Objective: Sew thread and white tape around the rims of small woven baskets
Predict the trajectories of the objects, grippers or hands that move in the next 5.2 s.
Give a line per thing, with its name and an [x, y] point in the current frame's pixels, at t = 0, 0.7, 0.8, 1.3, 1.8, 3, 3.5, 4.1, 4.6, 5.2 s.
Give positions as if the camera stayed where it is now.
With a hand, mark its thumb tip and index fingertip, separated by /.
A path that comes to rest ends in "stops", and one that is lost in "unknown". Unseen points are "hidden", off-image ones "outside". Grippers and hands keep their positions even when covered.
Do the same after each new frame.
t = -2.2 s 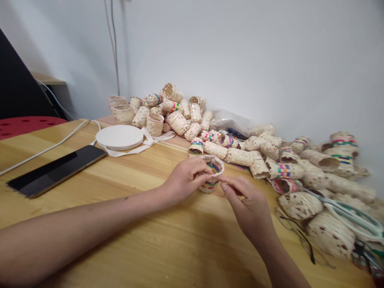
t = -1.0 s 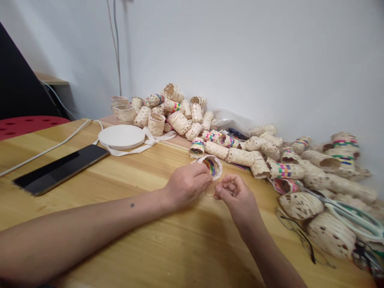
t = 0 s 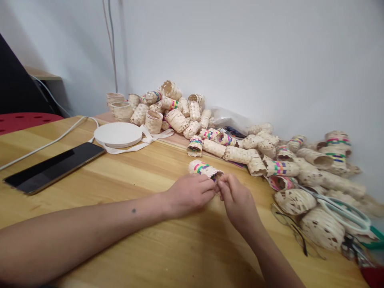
small woven basket with colored bands: [206, 171] [206, 172] [206, 171] [211, 169] [209, 173] [208, 165] [208, 163] [208, 171] stops
needle with thin orange thread: [217, 185] [230, 183] [228, 183] [236, 175] [217, 178] [215, 185] [212, 185] [215, 188] [216, 188] [222, 183]
left hand: [215, 194]/[211, 195] [211, 190]/[207, 190] [211, 189]/[208, 189] [211, 181]/[213, 182] [211, 171]/[213, 174] [209, 176]/[208, 179] [209, 176]/[207, 180] [213, 191]/[211, 190] [214, 192]/[208, 194] [215, 191]/[210, 190]
right hand: [220, 181]/[218, 188] [244, 172]/[245, 170] [253, 173]/[255, 172] [263, 176]/[267, 171] [222, 182]/[216, 181] [218, 186]/[213, 189] [215, 182]/[220, 181] [218, 184]/[214, 182] [219, 183]/[220, 189] [227, 179]/[227, 179]

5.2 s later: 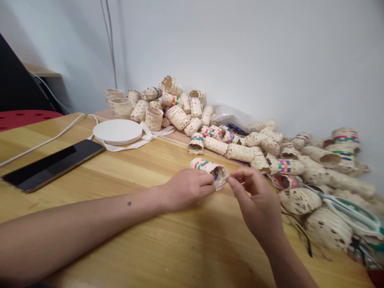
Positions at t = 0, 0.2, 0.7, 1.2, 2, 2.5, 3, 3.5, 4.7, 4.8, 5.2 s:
small woven basket with colored bands: [210, 171] [208, 171] [208, 170] [209, 168] [211, 165] [211, 166] [211, 163] [210, 164] [211, 166] stops
needle with thin orange thread: [224, 182] [226, 182] [226, 188] [229, 187] [219, 179] [218, 179] [217, 182] [212, 183] [217, 182] [217, 181] [219, 186]
left hand: [217, 190]/[212, 189] [217, 190]/[213, 188] [213, 186]/[211, 186] [211, 179]/[208, 182] [212, 170]/[214, 172] [213, 170]/[214, 173] [212, 174]/[211, 177] [211, 175]/[210, 178] [216, 191]/[212, 192] stops
right hand: [230, 178]/[230, 178] [237, 180]/[238, 177] [242, 183]/[247, 181] [253, 186]/[262, 187] [223, 182]/[215, 179] [223, 183]/[215, 179] [222, 186]/[214, 186] [215, 181]/[212, 183] [220, 183]/[217, 188] [221, 181]/[217, 186] [220, 180]/[218, 181]

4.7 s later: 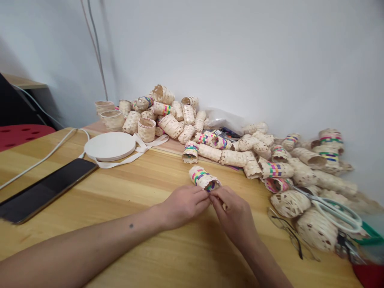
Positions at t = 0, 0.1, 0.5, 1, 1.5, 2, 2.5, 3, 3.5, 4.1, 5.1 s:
small woven basket with colored bands: [204, 178] [204, 179] [204, 180] [205, 181] [205, 186] [210, 186] [205, 194] [203, 194] [203, 194] [204, 194] [206, 181]
needle with thin orange thread: [210, 195] [210, 194] [212, 200] [218, 199] [223, 195] [219, 190] [220, 186] [217, 192] [216, 192] [217, 192] [214, 197]
left hand: [210, 205]/[206, 204] [211, 205]/[208, 203] [211, 204]/[207, 202] [208, 202]/[209, 198] [208, 186]/[211, 185] [207, 183]/[216, 182] [211, 190]/[214, 189] [208, 185]/[208, 188] [208, 186]/[209, 189] [207, 186]/[209, 189] [210, 193]/[209, 197]
right hand: [213, 196]/[210, 201] [214, 194]/[211, 198] [213, 193]/[211, 194] [234, 196]/[236, 194] [241, 195]/[241, 193] [225, 190]/[218, 190] [227, 190]/[220, 188] [221, 193]/[215, 192] [222, 195]/[215, 193] [222, 195]/[215, 194] [217, 197]/[214, 203]

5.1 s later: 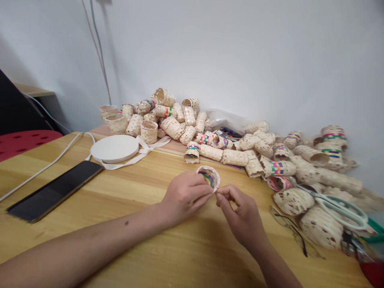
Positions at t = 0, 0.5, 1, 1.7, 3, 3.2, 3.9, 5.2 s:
small woven basket with colored bands: [207, 179] [205, 174] [203, 178] [202, 183] [204, 178] [203, 182] [205, 188] [206, 177]
left hand: [212, 191]/[211, 195] [209, 188]/[210, 187] [211, 197]/[210, 194] [214, 205]/[210, 204] [209, 188]/[206, 192] [210, 184]/[211, 184] [211, 184]/[212, 184] [211, 191]/[211, 190]
right hand: [219, 195]/[216, 201] [219, 192]/[219, 187] [224, 189]/[219, 189] [217, 192]/[216, 201] [242, 193]/[245, 190] [232, 190]/[227, 188] [221, 192]/[214, 190] [217, 193]/[212, 197]

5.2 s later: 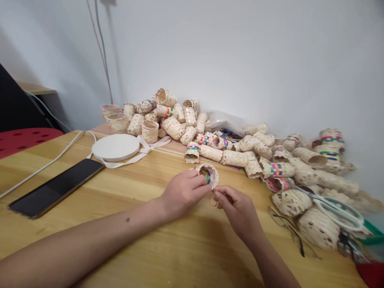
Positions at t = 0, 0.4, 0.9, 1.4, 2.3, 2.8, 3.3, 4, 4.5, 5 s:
small woven basket with colored bands: [206, 177] [205, 179] [202, 179] [202, 182] [202, 183] [203, 187] [204, 187] [207, 179] [205, 176] [202, 180]
needle with thin orange thread: [212, 200] [210, 201] [211, 197] [216, 195] [221, 191] [215, 190] [214, 191] [213, 196] stops
left hand: [210, 190]/[211, 189] [209, 194]/[207, 195] [213, 204]/[208, 203] [215, 205]/[209, 204] [211, 184]/[211, 185] [208, 181]/[209, 184] [209, 182]/[209, 186] [213, 191]/[210, 194] [209, 191]/[208, 193] [212, 204]/[207, 203]
right hand: [216, 192]/[212, 197] [215, 192]/[217, 189] [214, 195]/[211, 196] [219, 191]/[218, 195] [235, 197]/[236, 195] [220, 193]/[212, 190] [219, 193]/[211, 192] [217, 196]/[213, 201] [214, 192]/[219, 194] [216, 195]/[212, 196]

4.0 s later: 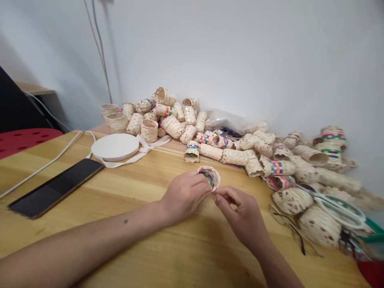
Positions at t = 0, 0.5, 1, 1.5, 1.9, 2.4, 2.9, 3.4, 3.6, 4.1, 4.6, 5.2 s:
small woven basket with colored bands: [207, 178] [205, 175] [202, 179] [204, 181] [204, 181] [205, 181] [207, 186] [207, 186] [206, 182] [204, 174] [203, 175] [206, 179]
needle with thin orange thread: [213, 195] [212, 195] [212, 193] [216, 193] [221, 196] [219, 194] [215, 188] [215, 189] [214, 191] [211, 194] [210, 193] [214, 195]
left hand: [213, 190]/[210, 193] [209, 190]/[208, 192] [213, 203]/[207, 202] [215, 204]/[208, 203] [211, 196]/[208, 197] [209, 181]/[212, 179] [207, 181]/[207, 185] [208, 182]/[208, 187] [209, 184]/[210, 187] [208, 188]/[209, 190] [206, 188]/[206, 191] [212, 202]/[210, 199]
right hand: [217, 195]/[213, 200] [214, 191]/[219, 193] [216, 194]/[213, 195] [219, 191]/[217, 194] [228, 189]/[229, 190] [232, 193]/[228, 192] [220, 192]/[213, 189] [221, 193]/[212, 190] [221, 194]/[213, 194] [218, 195]/[213, 200] [214, 192]/[216, 189] [217, 192]/[214, 199]

